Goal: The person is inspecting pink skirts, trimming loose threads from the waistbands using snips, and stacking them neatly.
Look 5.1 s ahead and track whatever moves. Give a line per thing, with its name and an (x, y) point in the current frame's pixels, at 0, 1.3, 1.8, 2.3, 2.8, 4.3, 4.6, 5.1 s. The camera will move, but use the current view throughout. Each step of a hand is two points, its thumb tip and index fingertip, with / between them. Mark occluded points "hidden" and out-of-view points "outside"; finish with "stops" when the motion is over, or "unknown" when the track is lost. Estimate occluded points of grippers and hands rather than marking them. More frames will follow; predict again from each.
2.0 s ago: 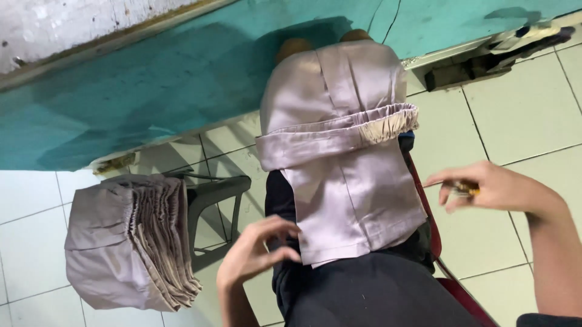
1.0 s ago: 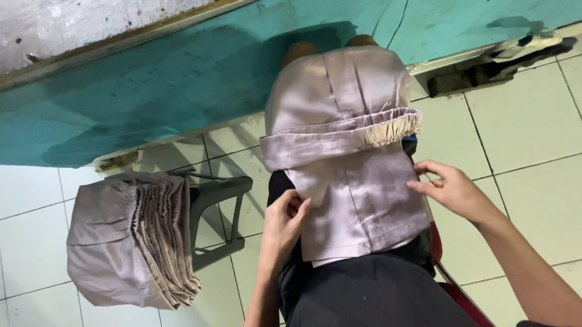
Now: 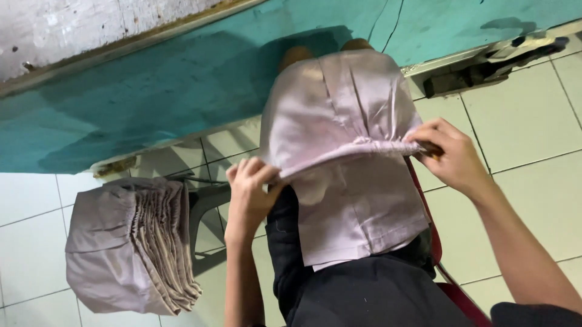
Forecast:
pink satin garment: (344, 150) (335, 152) (334, 145) (337, 153) (337, 145) (339, 146) (340, 141) (333, 128)
yellow thread snips: (427, 148) hidden hidden hidden (428, 135) (427, 195) (446, 183) (394, 70)
left hand: (283, 185)/(280, 177) (281, 150)/(279, 153) (274, 133)/(268, 123) (271, 190)/(245, 160) (239, 147)/(242, 134) (316, 229)/(328, 228) (308, 204)/(319, 200) (275, 104)/(250, 89)
right hand: (415, 155)/(405, 143) (381, 124)/(390, 118) (384, 112)/(394, 104) (401, 157)/(416, 119) (414, 148)/(399, 129) (403, 205)/(410, 192) (420, 187)/(421, 177) (369, 83)/(381, 63)

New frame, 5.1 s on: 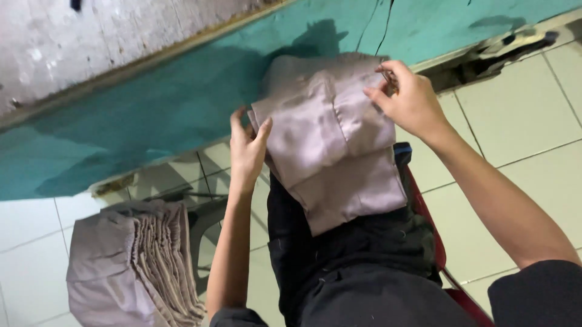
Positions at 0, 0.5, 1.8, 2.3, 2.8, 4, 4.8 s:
pink satin garment: (332, 141) (336, 137) (344, 201) (342, 203) (344, 214) (350, 221) (336, 94)
yellow thread snips: (390, 82) (400, 222) (401, 108) (404, 112) (472, 232) (431, 203) (478, 102)
left hand: (271, 122)/(246, 108) (317, 216)/(304, 217) (266, 140)/(262, 124) (273, 113)/(266, 105) (270, 286)/(273, 275) (304, 249)/(298, 256) (254, 184)/(254, 179)
right hand: (365, 96)/(376, 74) (402, 219)/(387, 200) (381, 128)/(390, 116) (388, 137)/(390, 119) (467, 226)/(442, 215) (403, 212)/(401, 203) (428, 112)/(429, 97)

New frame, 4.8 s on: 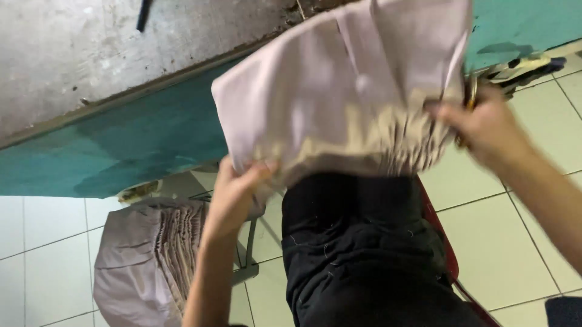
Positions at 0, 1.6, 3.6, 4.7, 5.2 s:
pink satin garment: (346, 95) (115, 247) hidden hidden hidden
yellow thread snips: (468, 104) hidden (373, 108) (401, 71) hidden
left hand: (274, 168)/(274, 165) (100, 310)/(119, 280) unknown
right hand: (425, 113)/(427, 102) (107, 214)/(110, 197) (356, 106)/(352, 103) (399, 48)/(385, 59) (369, 43)/(351, 42)

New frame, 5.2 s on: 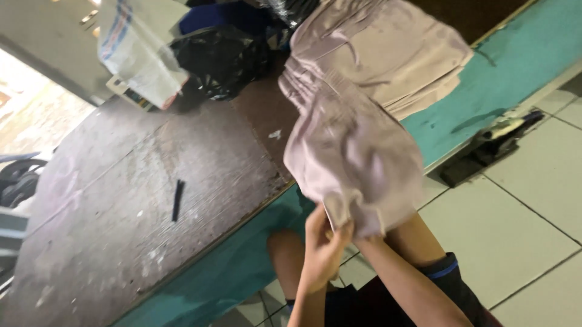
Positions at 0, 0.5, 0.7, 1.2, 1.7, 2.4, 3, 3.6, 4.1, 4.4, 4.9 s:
pink satin garment: (350, 150) (329, 268) (357, 280) (379, 292) (366, 294) (345, 286) (345, 279) (353, 278) (350, 277) (346, 278) (345, 279)
yellow thread snips: hidden hidden hidden (440, 238) (426, 234) (406, 222) (412, 275) (470, 281) (452, 304) (444, 299) (412, 268)
left hand: (350, 216)/(352, 215) (269, 305)/(278, 290) (278, 293)/(286, 281) (283, 285)/(297, 280) (295, 302)/(298, 295) outside/(290, 326) outside outside outside outside (308, 320)/(303, 317)
right hand: (332, 184)/(319, 185) (338, 198)/(329, 199) (353, 206)/(346, 207) (427, 236)/(425, 238) (400, 260)/(404, 239) (383, 227)/(397, 215) (394, 267)/(394, 271) (445, 278)/(444, 276) (433, 311)/(421, 297) (423, 293)/(414, 289) (395, 269)/(397, 260)

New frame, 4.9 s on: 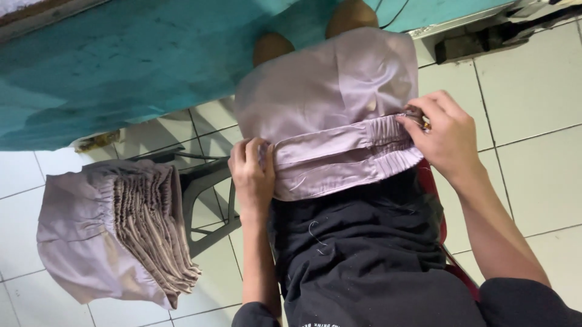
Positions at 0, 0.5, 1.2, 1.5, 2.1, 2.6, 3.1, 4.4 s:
yellow thread snips: (422, 121) (414, 136) (398, 176) (384, 170) (404, 145) (390, 167) (400, 146) (361, 146)
left hand: (268, 146)/(262, 143) (363, 167)/(371, 149) (364, 161)/(360, 159) (363, 163)/(361, 162) (381, 151)/(377, 147) (366, 155)/(357, 158) (364, 144)/(357, 138) (351, 140)/(346, 141)
right hand: (399, 117)/(407, 107) (403, 122)/(404, 123) (390, 182)/(399, 166) (385, 177)/(388, 165) (390, 151)/(400, 138) (386, 173)/(389, 159) (392, 155)/(398, 142) (363, 151)/(371, 147)

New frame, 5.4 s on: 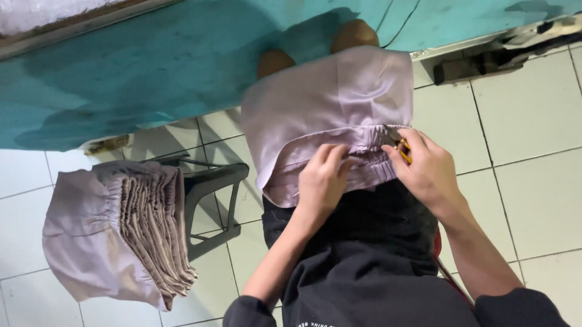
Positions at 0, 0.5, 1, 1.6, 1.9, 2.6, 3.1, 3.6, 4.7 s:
yellow thread snips: (400, 147) (383, 162) (369, 161) (411, 138) (439, 124) (442, 143) (445, 170) (440, 174) (430, 117)
left hand: (353, 159)/(347, 148) (352, 153)/(349, 150) (351, 157)/(354, 155) (369, 181)/(359, 190) (367, 168)/(369, 152) (274, 185)/(268, 179) (268, 204)/(264, 204) (263, 204)/(260, 205) (291, 141)/(286, 135)
right hand: (384, 147)/(396, 133) (376, 169)/(387, 152) (368, 168)/(375, 156) (394, 140)/(408, 134) (428, 127)/(436, 124) (426, 148)/(428, 144) (435, 171)/(425, 157) (432, 172)/(424, 156) (416, 112)/(423, 103)

